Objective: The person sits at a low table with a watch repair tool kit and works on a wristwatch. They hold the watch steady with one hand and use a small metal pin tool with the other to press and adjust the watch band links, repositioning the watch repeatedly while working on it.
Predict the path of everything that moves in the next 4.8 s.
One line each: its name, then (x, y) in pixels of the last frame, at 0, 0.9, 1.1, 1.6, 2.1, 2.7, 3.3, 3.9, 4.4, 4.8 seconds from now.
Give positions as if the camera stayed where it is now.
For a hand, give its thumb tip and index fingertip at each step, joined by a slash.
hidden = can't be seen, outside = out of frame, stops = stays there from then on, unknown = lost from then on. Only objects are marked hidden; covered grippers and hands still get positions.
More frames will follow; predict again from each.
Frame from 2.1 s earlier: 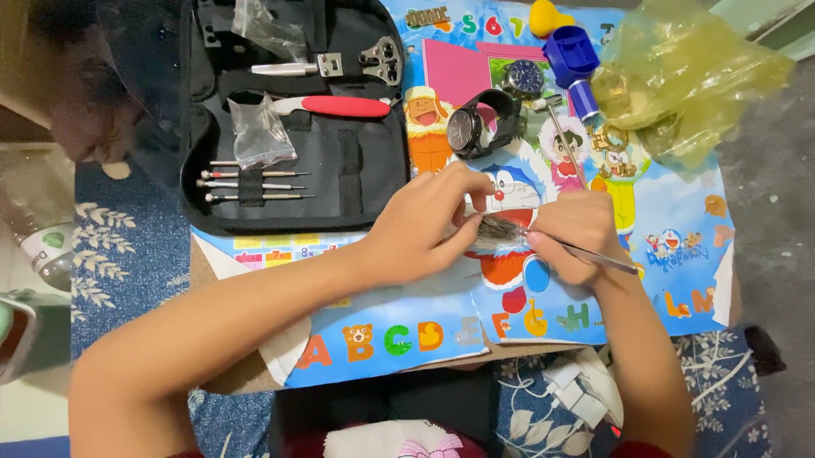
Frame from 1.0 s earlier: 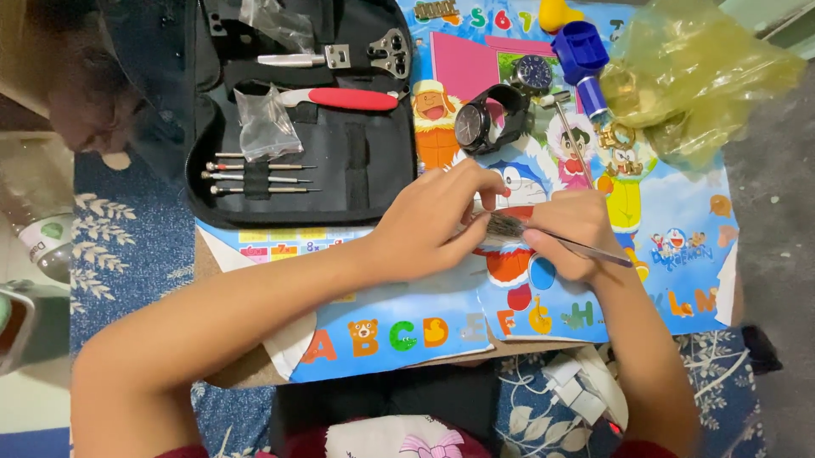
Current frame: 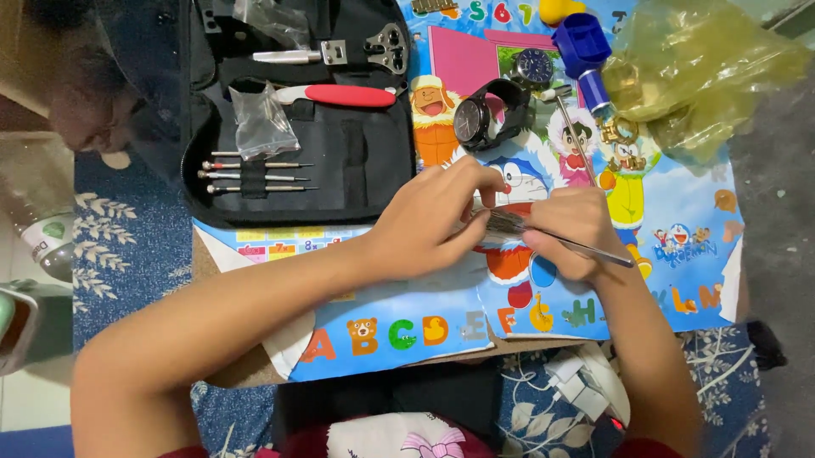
metal tweezers: (576, 244) (579, 241) (589, 240) (600, 213) (604, 214) (593, 218) (591, 217) stops
left hand: (480, 210)/(500, 191) (480, 211)/(502, 187) (481, 213)/(504, 192) (483, 214)/(505, 194) (508, 231)/(508, 211) (503, 240)/(498, 234) (498, 241)/(496, 232) (497, 233)/(499, 224) (499, 238)/(497, 225) (492, 226)/(494, 222)
right hand: (523, 234)/(522, 236) (532, 233)/(524, 234) (548, 227)/(536, 241) (611, 201)/(566, 229) (636, 190)/(563, 237) (610, 189)/(546, 244) (604, 193)/(543, 243) (611, 184)/(547, 235) (610, 189)/(545, 241) (616, 188)/(548, 243)

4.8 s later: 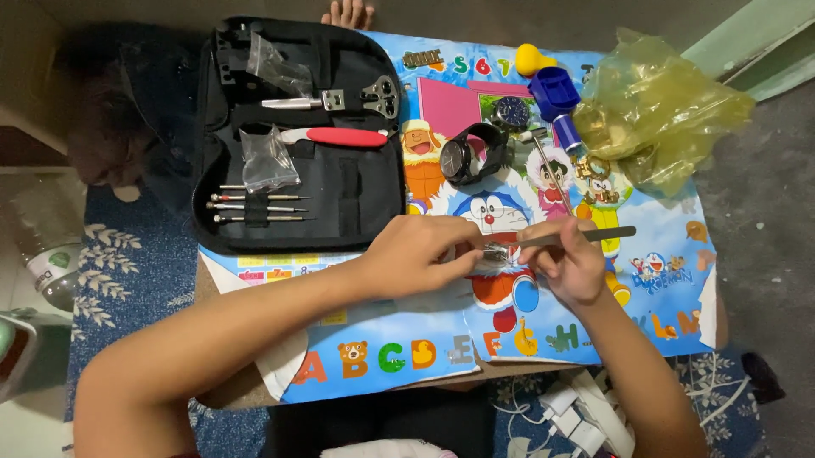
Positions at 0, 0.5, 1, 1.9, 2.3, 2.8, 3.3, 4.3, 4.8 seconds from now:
metal tweezers: (563, 238) (561, 236) (552, 238) (546, 244) (556, 235) (559, 233) (552, 252) stops
right hand: (584, 216)/(529, 267) (585, 214)/(528, 261) (571, 215)/(520, 259) (544, 225)/(505, 263) (555, 216)/(513, 249) (551, 212)/(516, 245) (532, 237)/(515, 265) stops

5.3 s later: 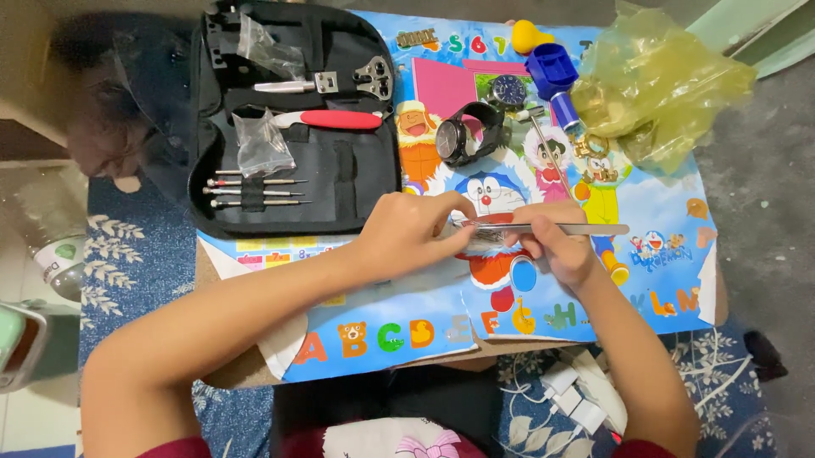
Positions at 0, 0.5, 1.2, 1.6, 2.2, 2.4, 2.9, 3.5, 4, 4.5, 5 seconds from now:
metal tweezers: (550, 229) (546, 230) (548, 233) (549, 240) (545, 247) (548, 242) (551, 241) (553, 242) (556, 223) (568, 223) (566, 235)
left hand: (466, 227)/(467, 214) (464, 230)/(467, 212) (468, 230)/(474, 225) (469, 239)/(471, 235) (461, 246)/(469, 241) (463, 244)/(472, 239) (464, 235)/(476, 224) (469, 244)/(478, 220) (466, 230)/(484, 207) (448, 204)/(476, 192) (442, 200)/(463, 189)
right hand: (539, 216)/(508, 237) (538, 215)/(506, 242) (530, 223)/(519, 254) (525, 236)/(515, 261) (516, 239)/(513, 264) (524, 232)/(518, 258) (530, 237)/(520, 260) (527, 236)/(519, 261) (545, 217)/(530, 247) (545, 212)/(544, 244) (533, 233)/(528, 244)

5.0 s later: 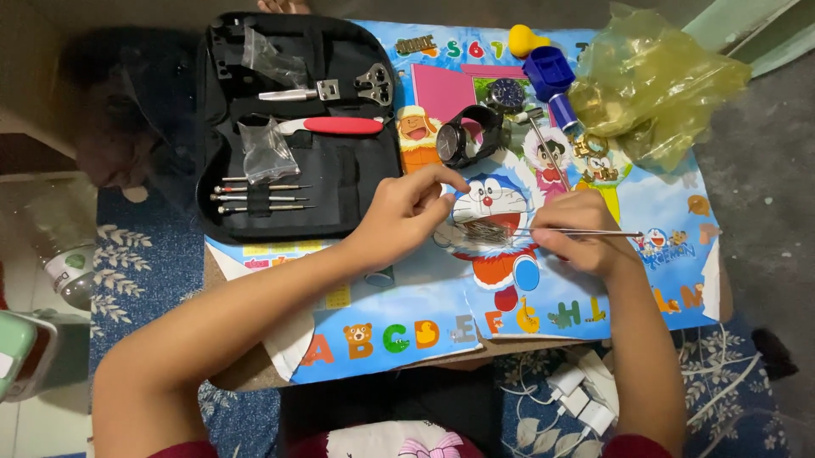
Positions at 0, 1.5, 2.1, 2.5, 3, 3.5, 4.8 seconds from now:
metal tweezers: (569, 232) (544, 207) (548, 203) (548, 206) (552, 204) (555, 201) (549, 203)
left hand: (444, 201)/(465, 189) (450, 205)/(471, 202) (450, 208)/(470, 205) (453, 210)/(471, 206) (453, 210)/(471, 207) (448, 213)/(471, 207) (453, 221)/(472, 205)
right hand: (536, 231)/(531, 242) (527, 192)/(536, 248) (530, 189)/(542, 246) (530, 192)/(537, 249) (535, 188)/(536, 247) (536, 182)/(533, 240) (527, 183)/(529, 242)

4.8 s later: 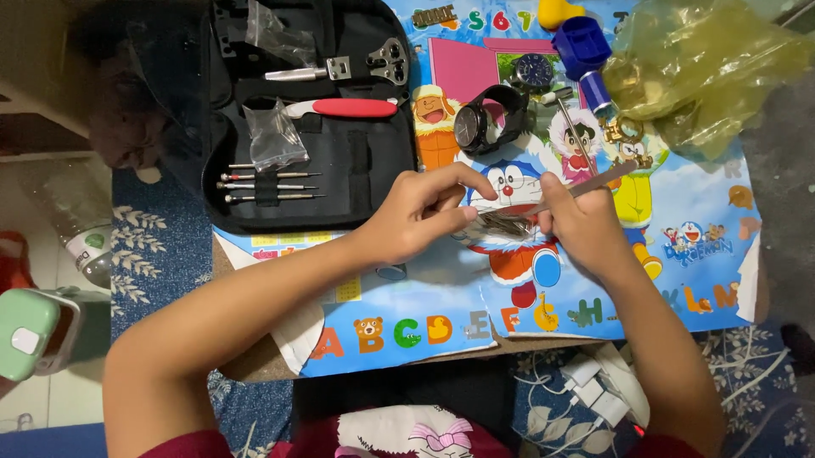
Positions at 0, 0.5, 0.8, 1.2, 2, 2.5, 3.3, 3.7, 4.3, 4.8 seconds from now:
metal tweezers: (572, 193) (576, 189) (578, 188) (578, 186) (575, 185) (580, 185) (582, 184) (582, 183) (580, 204) (591, 213)
left hand: (470, 211)/(490, 195) (471, 209)/(489, 196) (469, 207)/(487, 195) (470, 206)/(488, 194) (469, 202)/(486, 190) (468, 201)/(487, 190) (475, 217)/(487, 210) (475, 218)/(486, 211) (476, 191)/(489, 201) (477, 189)/(491, 201)
right hand: (550, 171)/(548, 234) (560, 165)/(558, 229) (562, 166)/(562, 233) (561, 167)/(561, 229) (558, 169)/(554, 226) (561, 168)/(562, 229) (564, 169)/(565, 230) (565, 166)/(563, 231) (588, 189)/(554, 233) (582, 206)/(552, 233)

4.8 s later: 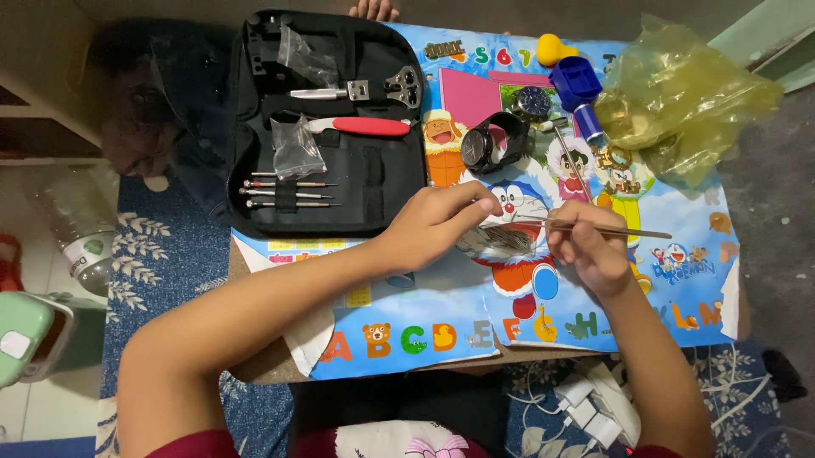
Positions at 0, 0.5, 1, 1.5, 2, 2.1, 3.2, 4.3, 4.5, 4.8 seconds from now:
metal tweezers: (587, 228) (578, 225) (565, 222) (565, 215) (573, 215) (571, 216) (594, 239) (561, 279) (552, 288) (551, 289)
left hand: (484, 201)/(496, 213) (488, 219)/(495, 210) (491, 221)/(506, 204) (493, 225)/(504, 210) (495, 221)/(499, 211) (495, 220)/(498, 211) (490, 232)/(488, 230) stops
right hand: (580, 220)/(550, 246) (568, 224)/(540, 240) (554, 223)/(528, 234) (552, 219)/(529, 228) (559, 214)/(532, 222) (557, 214)/(530, 223) (573, 251)/(556, 257) (526, 259)/(546, 260) (521, 266)/(543, 271) (519, 266)/(544, 272)

